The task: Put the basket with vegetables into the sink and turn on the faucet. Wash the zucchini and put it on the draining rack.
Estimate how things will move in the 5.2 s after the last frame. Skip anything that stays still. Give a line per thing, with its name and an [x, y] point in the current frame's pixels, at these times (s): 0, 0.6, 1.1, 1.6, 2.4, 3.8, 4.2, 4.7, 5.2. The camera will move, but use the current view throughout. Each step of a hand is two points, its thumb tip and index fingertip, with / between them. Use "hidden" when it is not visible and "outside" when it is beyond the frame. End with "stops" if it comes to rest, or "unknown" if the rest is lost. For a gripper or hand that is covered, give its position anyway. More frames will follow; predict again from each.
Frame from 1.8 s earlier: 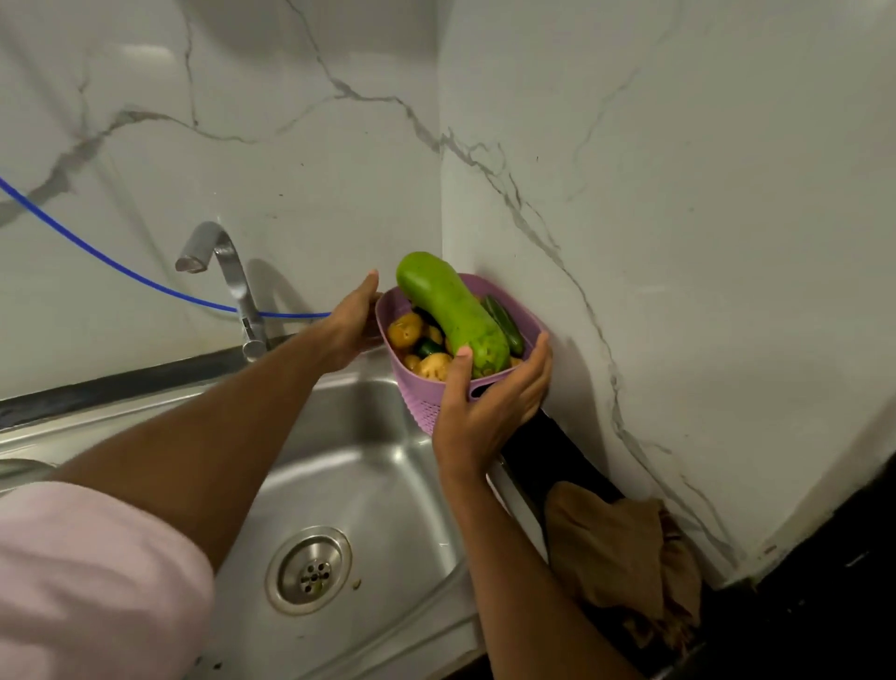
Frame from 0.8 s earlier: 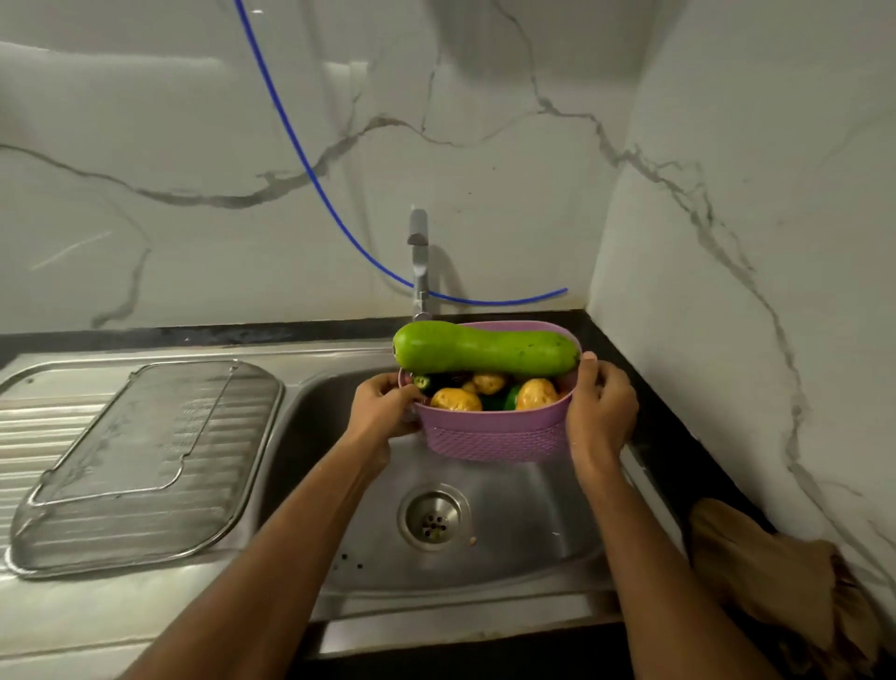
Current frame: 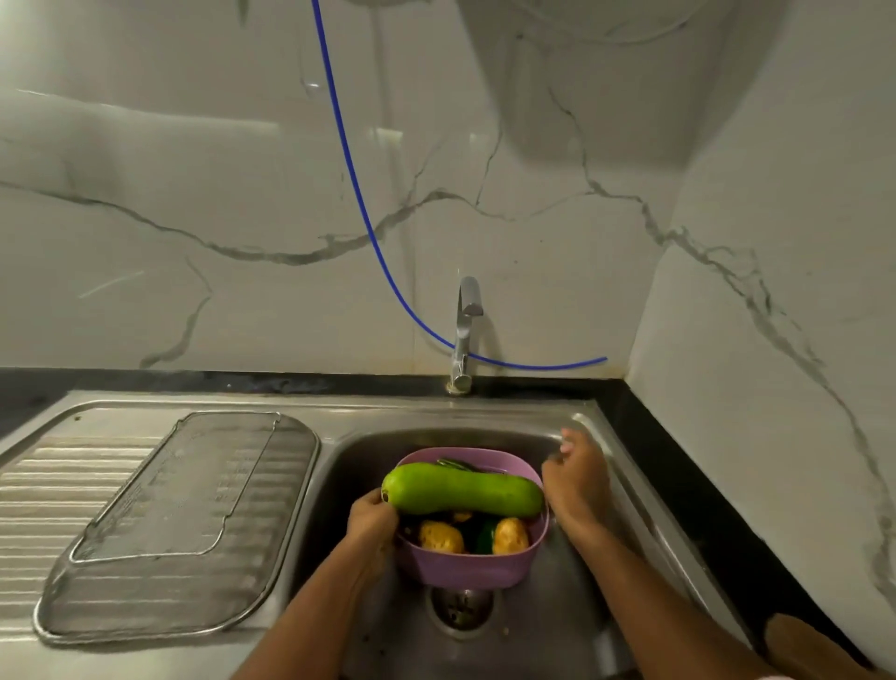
wire mesh draining rack: [186, 519] [186, 519] [186, 519] [186, 519] [186, 519] [212, 512] [198, 384] [194, 484] [184, 504]
left hand: [398, 521]/[409, 502] [387, 534]/[403, 492] [387, 528]/[399, 492] [389, 530]/[396, 492] [388, 527]/[403, 498] [109, 491]/[114, 477] [35, 435]/[69, 385] [58, 503]/[93, 489] [44, 539]/[65, 511]
right hand: [555, 463]/[559, 437] [458, 363]/[462, 363] [452, 369]/[456, 368] [459, 367]/[459, 366] [442, 462]/[446, 452] [271, 484]/[305, 516] [267, 412]/[270, 406] [287, 466]/[292, 430] [285, 487]/[284, 456]

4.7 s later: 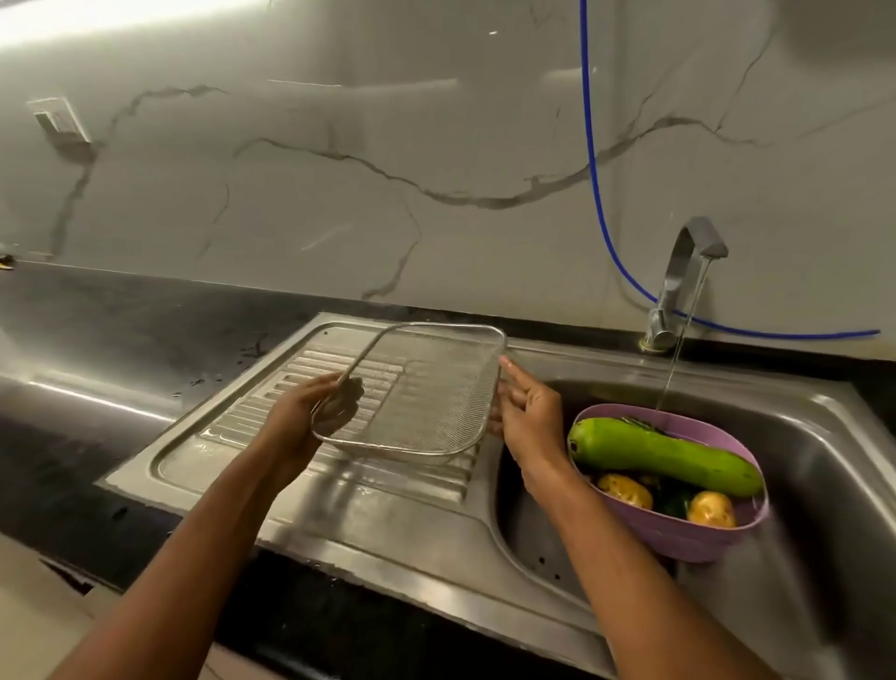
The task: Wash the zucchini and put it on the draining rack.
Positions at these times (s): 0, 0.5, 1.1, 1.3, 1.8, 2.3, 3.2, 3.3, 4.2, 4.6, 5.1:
long light-green zucchini: [665, 456] [665, 456] [665, 456] [663, 450] [655, 444] [662, 396] [699, 416] [703, 419] [701, 429] [700, 429] [694, 435]
left hand: [336, 387]/[352, 382] [328, 410]/[337, 394] [612, 410]/[597, 385] [621, 414]/[608, 417] [616, 397]/[619, 401] [629, 334]/[637, 332] [688, 318]/[696, 320] [697, 316]/[704, 319] [711, 338]/[693, 329] [721, 334]/[717, 351] [702, 345]/[684, 343]
right hand: [495, 390]/[499, 360] [491, 408]/[489, 382] [647, 427]/[640, 421] [658, 495]/[666, 430] [649, 476]/[661, 435] [637, 429]/[659, 400] [647, 407]/[653, 418] [651, 409]/[658, 414] [655, 424]/[666, 431] [646, 433]/[650, 428] [640, 428]/[651, 430]

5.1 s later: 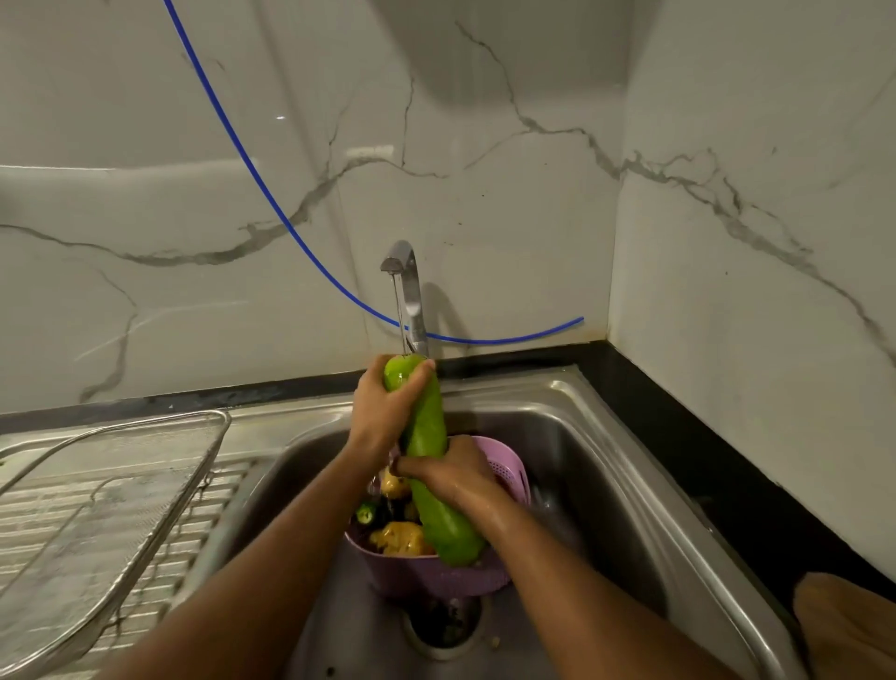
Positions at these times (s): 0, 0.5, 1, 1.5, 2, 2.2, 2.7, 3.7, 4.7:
long light-green zucchini: [428, 456] [433, 450] [441, 462] [435, 460] [427, 481] [436, 466] [424, 452] [427, 462] [440, 449]
left hand: [425, 360]/[413, 362] [429, 354]/[431, 371] [403, 362]/[421, 380] [423, 362]/[411, 366] [418, 391]/[420, 375] [435, 395]/[408, 396] [433, 395]/[435, 389] [430, 393]/[425, 391] [446, 393]/[413, 392]
right hand: [386, 464]/[410, 462] [407, 464]/[444, 456] [408, 476]/[438, 472] [403, 483]/[442, 464] [385, 504]/[403, 492] [405, 487]/[430, 481] [402, 471]/[412, 464] [399, 488]/[415, 477] [414, 471]/[434, 451]

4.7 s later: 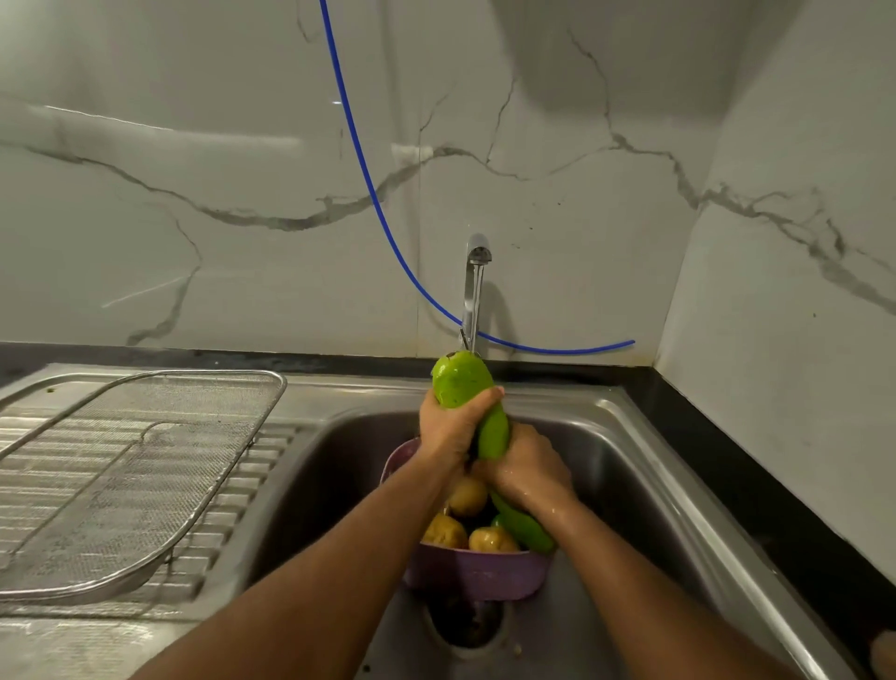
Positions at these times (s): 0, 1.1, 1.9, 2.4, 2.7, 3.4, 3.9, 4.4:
long light-green zucchini: [491, 446] [474, 442] [472, 424] [464, 421] stops
left hand: [506, 392]/[467, 386] [453, 386]/[446, 367] [468, 401]/[437, 357] [464, 406]/[447, 393] [463, 411]/[443, 411] [466, 394]/[418, 356] [460, 402]/[443, 382] [444, 393]/[446, 385]
right hand: [463, 464]/[481, 448] [452, 451]/[448, 424] [485, 367]/[454, 392] [474, 382]/[462, 416] [481, 398]/[481, 428] [486, 380]/[466, 414] [478, 386]/[468, 379] [484, 382]/[464, 410]

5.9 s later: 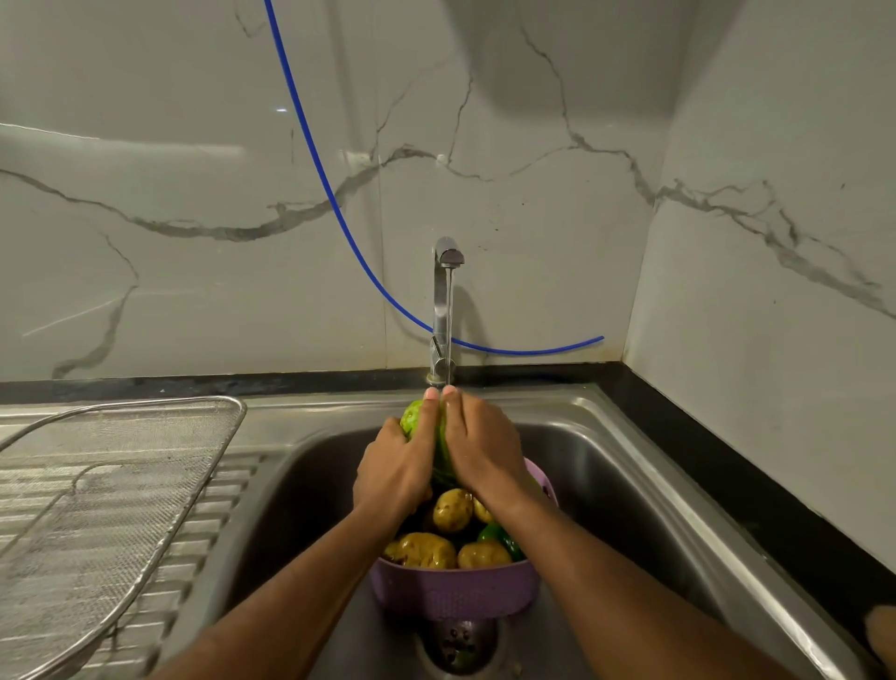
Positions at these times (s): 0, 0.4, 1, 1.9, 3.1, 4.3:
long light-green zucchini: [440, 442] [439, 440] [452, 435] [448, 427] [435, 451] [453, 460]
left hand: [429, 385]/[424, 429] [405, 393]/[429, 442] [425, 404]/[434, 393] [447, 389]/[423, 417] [368, 400]/[381, 432] [438, 417]/[456, 421]
right hand: [450, 384]/[441, 414] [452, 382]/[440, 412] [480, 391]/[470, 423] [471, 386]/[454, 409] [504, 397]/[501, 436] [433, 388]/[491, 361]

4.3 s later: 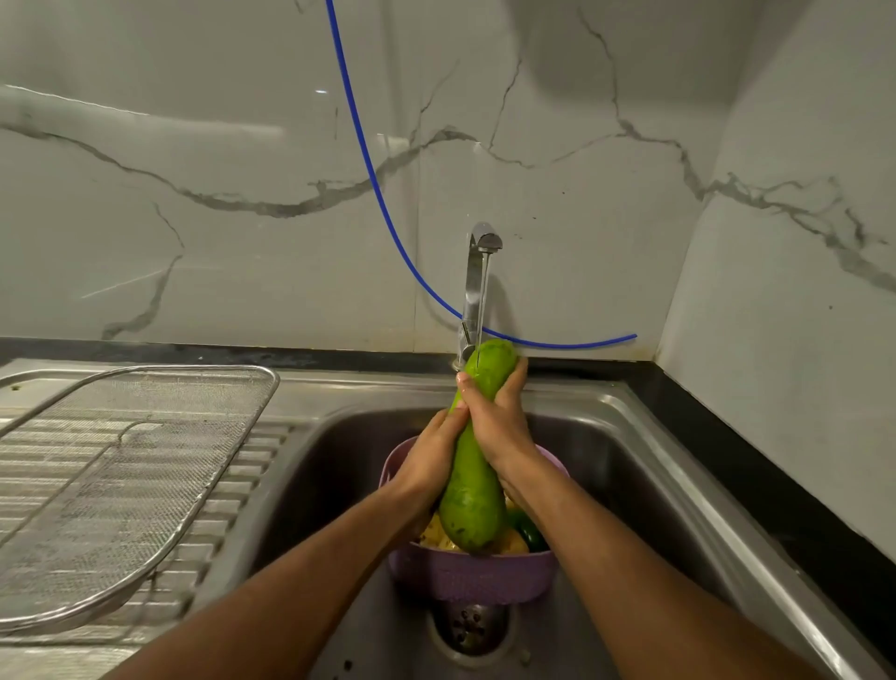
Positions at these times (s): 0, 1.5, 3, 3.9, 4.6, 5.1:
long light-green zucchini: [476, 446] [478, 478] [478, 496] [479, 486] [482, 467] [488, 467]
left hand: [464, 403]/[481, 409] [453, 399]/[490, 424] [456, 391]/[493, 433] [428, 386]/[473, 434] [474, 378]/[485, 410] [505, 342]/[496, 338]
right hand: [461, 374]/[520, 351] [461, 370]/[496, 353] [479, 361]/[462, 374] [446, 365]/[457, 373] [495, 384]/[483, 408] [509, 379]/[481, 412]

